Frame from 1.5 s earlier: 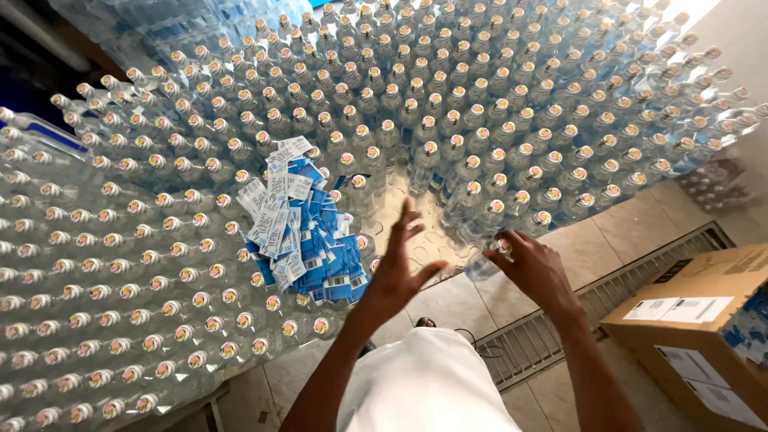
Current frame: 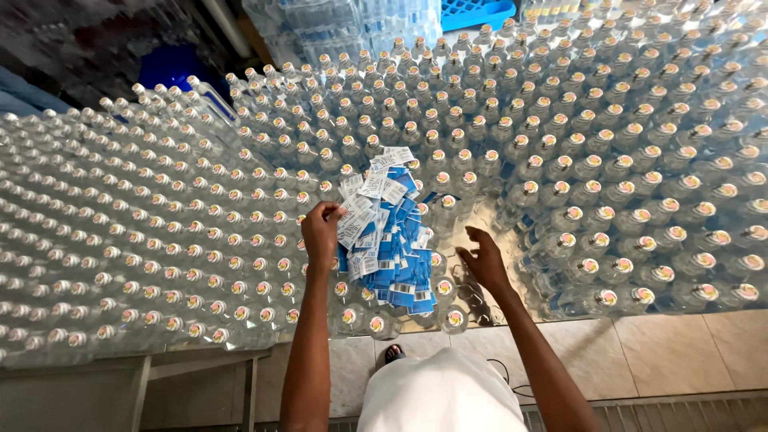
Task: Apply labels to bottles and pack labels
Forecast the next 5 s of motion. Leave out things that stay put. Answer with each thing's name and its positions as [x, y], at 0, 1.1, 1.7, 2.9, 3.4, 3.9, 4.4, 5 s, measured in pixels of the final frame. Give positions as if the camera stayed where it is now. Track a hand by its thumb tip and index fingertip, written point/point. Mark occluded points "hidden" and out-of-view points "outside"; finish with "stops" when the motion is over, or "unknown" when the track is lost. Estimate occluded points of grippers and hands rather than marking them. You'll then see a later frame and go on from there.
clear capped water bottle: [469, 198] [500, 239] [502, 287] [450, 298] [421, 281] [449, 290] [558, 322] [549, 232]
blue and white label sleeve: [354, 218] [383, 247] [476, 249] [456, 312] [435, 313] [461, 328] hidden hidden
left hand: [345, 209]/[341, 207] [374, 244]/[371, 242] [467, 250]/[462, 236] [457, 268]/[429, 223] [424, 242]/[404, 203] [453, 257]/[429, 211] [570, 355]/[548, 263] [362, 310]/[343, 286]
right hand: [458, 250]/[468, 229] [485, 256]/[513, 241] [496, 313]/[512, 268] [436, 325]/[477, 255] [421, 332]/[460, 267] [448, 354]/[492, 282] [545, 333]/[544, 307] [541, 226]/[547, 214]

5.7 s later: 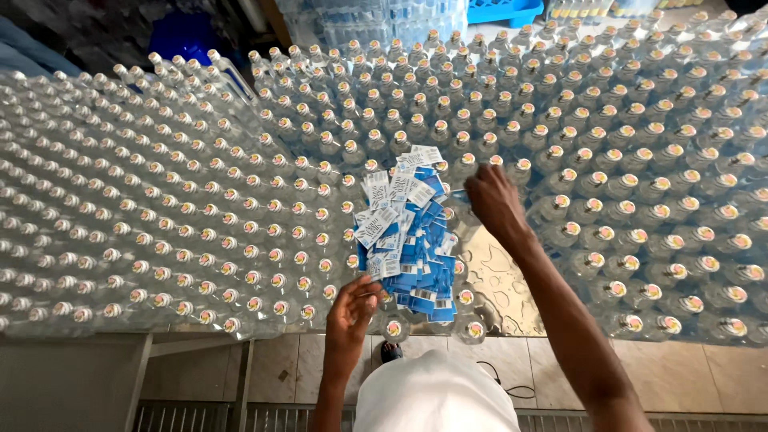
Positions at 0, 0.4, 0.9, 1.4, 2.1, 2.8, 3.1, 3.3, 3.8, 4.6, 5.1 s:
clear capped water bottle: [472, 329] [472, 329] [472, 329] [483, 333] [513, 326] [477, 306] [460, 309] [460, 299] [478, 305] [565, 313] [564, 311]
blue and white label sleeve: [457, 192] [429, 286] [427, 308] [455, 302] [492, 291] [490, 327] [469, 337] [474, 337] [500, 352] hidden hidden
left hand: [375, 301]/[370, 278] [413, 286]/[412, 251] [421, 303]/[412, 284] [458, 296]/[450, 287] [479, 292]/[470, 296] [501, 359]/[483, 302] [478, 291]/[453, 242] [469, 279]/[447, 230] [505, 300]/[471, 235] [484, 316]/[457, 267] [374, 263]/[367, 244]
right hand: [470, 189]/[471, 191] [462, 286]/[453, 286] [505, 329]/[499, 299] [467, 346]/[480, 321] [514, 352]/[530, 317] [510, 347]/[517, 279] [457, 351]/[489, 280] [458, 348]/[485, 285] [521, 357]/[542, 294] [577, 317]/[582, 304] [533, 306]/[544, 282]

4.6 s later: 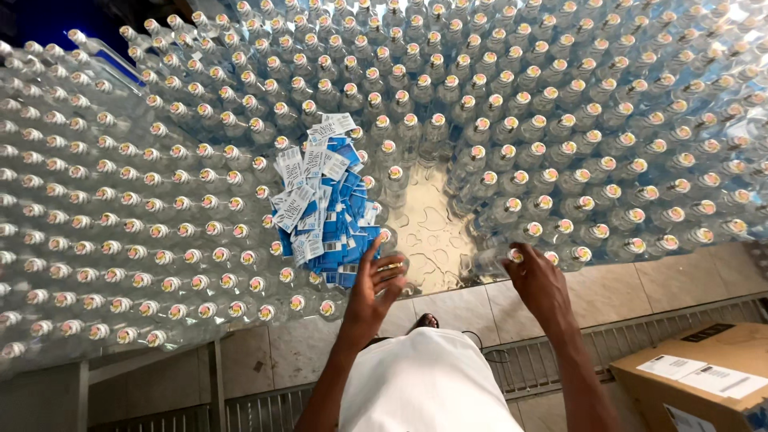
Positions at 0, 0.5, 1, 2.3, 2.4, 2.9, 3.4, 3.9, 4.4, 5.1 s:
clear capped water bottle: [397, 266] [397, 266] [394, 270] [428, 269] [433, 271] [428, 277] [392, 273] [353, 271] [358, 264] [466, 263]
blue and white label sleeve: [293, 208] [293, 208] [289, 203] [388, 221] [398, 234] [403, 244] [399, 282] [362, 295] [372, 301] hidden
left hand: [404, 282]/[375, 237] [289, 248]/[279, 230] [289, 220]/[272, 201] [382, 224]/[381, 225] [395, 233]/[389, 222] [413, 268]/[395, 242] [408, 302]/[392, 265] [354, 247]/[337, 202] [351, 235]/[334, 189] [486, 289]/[449, 207]
right hand: [503, 263]/[507, 250] [457, 262]/[465, 237] [391, 294]/[394, 253] [426, 296]/[444, 257] [429, 297]/[446, 257] [429, 298]/[455, 245] [409, 308]/[433, 247] [349, 315]/[381, 245] [356, 323]/[387, 256] [458, 274]/[461, 246]

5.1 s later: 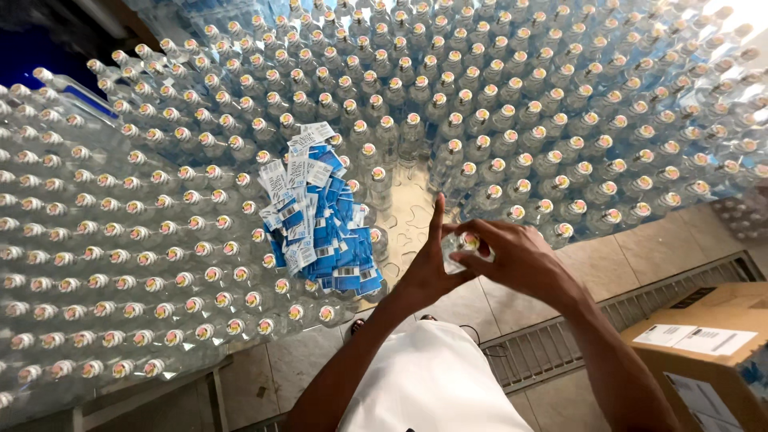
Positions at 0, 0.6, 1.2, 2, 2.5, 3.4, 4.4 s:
clear capped water bottle: [460, 248] [487, 227] [474, 235] stops
clear capped water bottle: [378, 241] [378, 241] [378, 241] [385, 250] [413, 252] [404, 260] [313, 271]
blue and white label sleeve: hidden [271, 182] [261, 177] [273, 189] [347, 216] [385, 247] [335, 303]
left hand: [481, 271]/[436, 197] [287, 261]/[253, 237] [268, 191]/[245, 179] [275, 201]/[276, 205] [337, 214]/[339, 233] [394, 251]/[373, 228] [302, 247]/[292, 217]
right hand: [453, 260]/[452, 233] [482, 229]/[484, 214] [391, 274]/[393, 243] [382, 270]/[385, 242] [418, 275]/[426, 241] [413, 294]/[425, 240] [331, 318]/[362, 252]

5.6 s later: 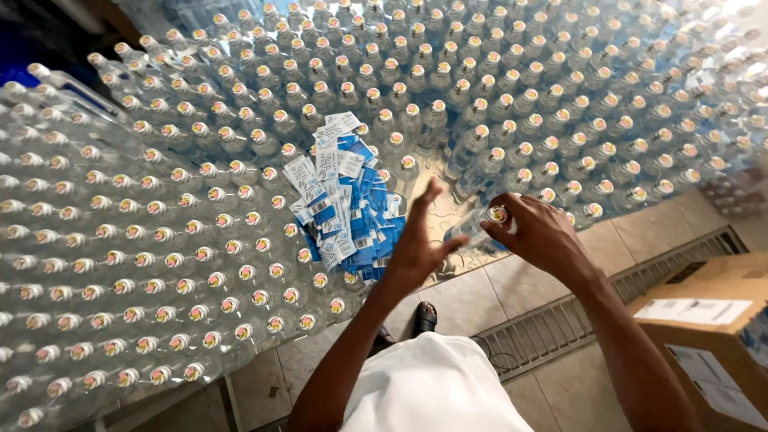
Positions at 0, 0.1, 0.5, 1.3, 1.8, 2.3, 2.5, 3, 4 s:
clear capped water bottle: [482, 230] [478, 211] [490, 192] hidden hidden hidden hidden hidden hidden
clear capped water bottle: [407, 178] [407, 178] [407, 178] [412, 181] [443, 219] [457, 226] [449, 229] [420, 240] [405, 252]
blue and white label sleeve: hidden hidden [327, 147] [355, 149] [377, 187] [416, 190] [408, 201] [422, 244] [426, 284]
left hand: [472, 240]/[438, 182] [413, 205]/[383, 172] [322, 134]/[303, 128] [342, 152]/[327, 158] [368, 178]/[363, 181] [399, 187]/[398, 195] [394, 199]/[392, 203] [428, 251]/[395, 215] [391, 219]/[380, 186]
right hand: [483, 228]/[491, 209] [483, 211]/[491, 197] [492, 190]/[495, 177] [407, 195]/[413, 161] [441, 244]/[454, 203] [458, 252]/[465, 210] [452, 257]/[459, 211] [447, 272]/[449, 200] [412, 302]/[432, 240]

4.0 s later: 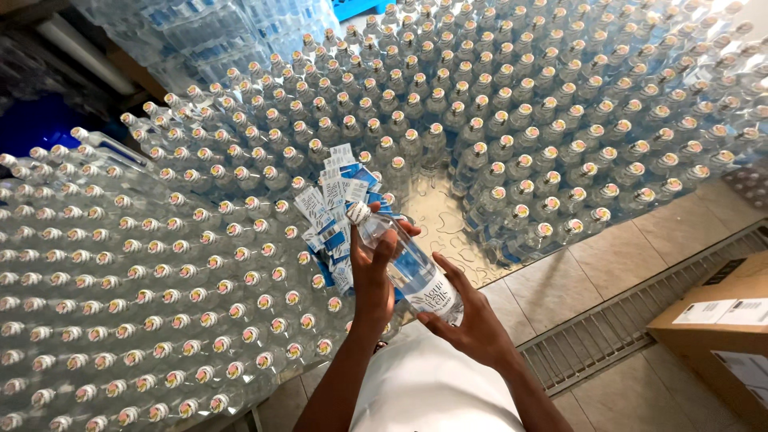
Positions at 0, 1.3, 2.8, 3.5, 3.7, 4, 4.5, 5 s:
clear capped water bottle: [407, 265] [509, 254] hidden hidden hidden hidden hidden hidden
clear capped water bottle: [434, 148] [434, 148] [428, 149] [422, 146] [439, 113] [491, 120] [455, 249] [424, 256]
clear capped water bottle: [410, 151] [410, 151] [410, 151] [402, 163] [406, 163] [417, 173] [426, 201] [426, 205]
left hand: [390, 235]/[379, 206] [523, 281]/[488, 206] [379, 281]/[376, 266] [408, 158]/[408, 147] [413, 149]/[407, 144] [419, 158]/[414, 150] [426, 206]/[425, 209] [390, 199]/[397, 195]
right hand: [419, 314]/[435, 253] [498, 266]/[498, 246] [424, 147]/[430, 142] [426, 145]/[426, 130] [445, 114]/[451, 97] [522, 125]/[518, 107] [458, 251]/[456, 238] [420, 262]/[412, 245]

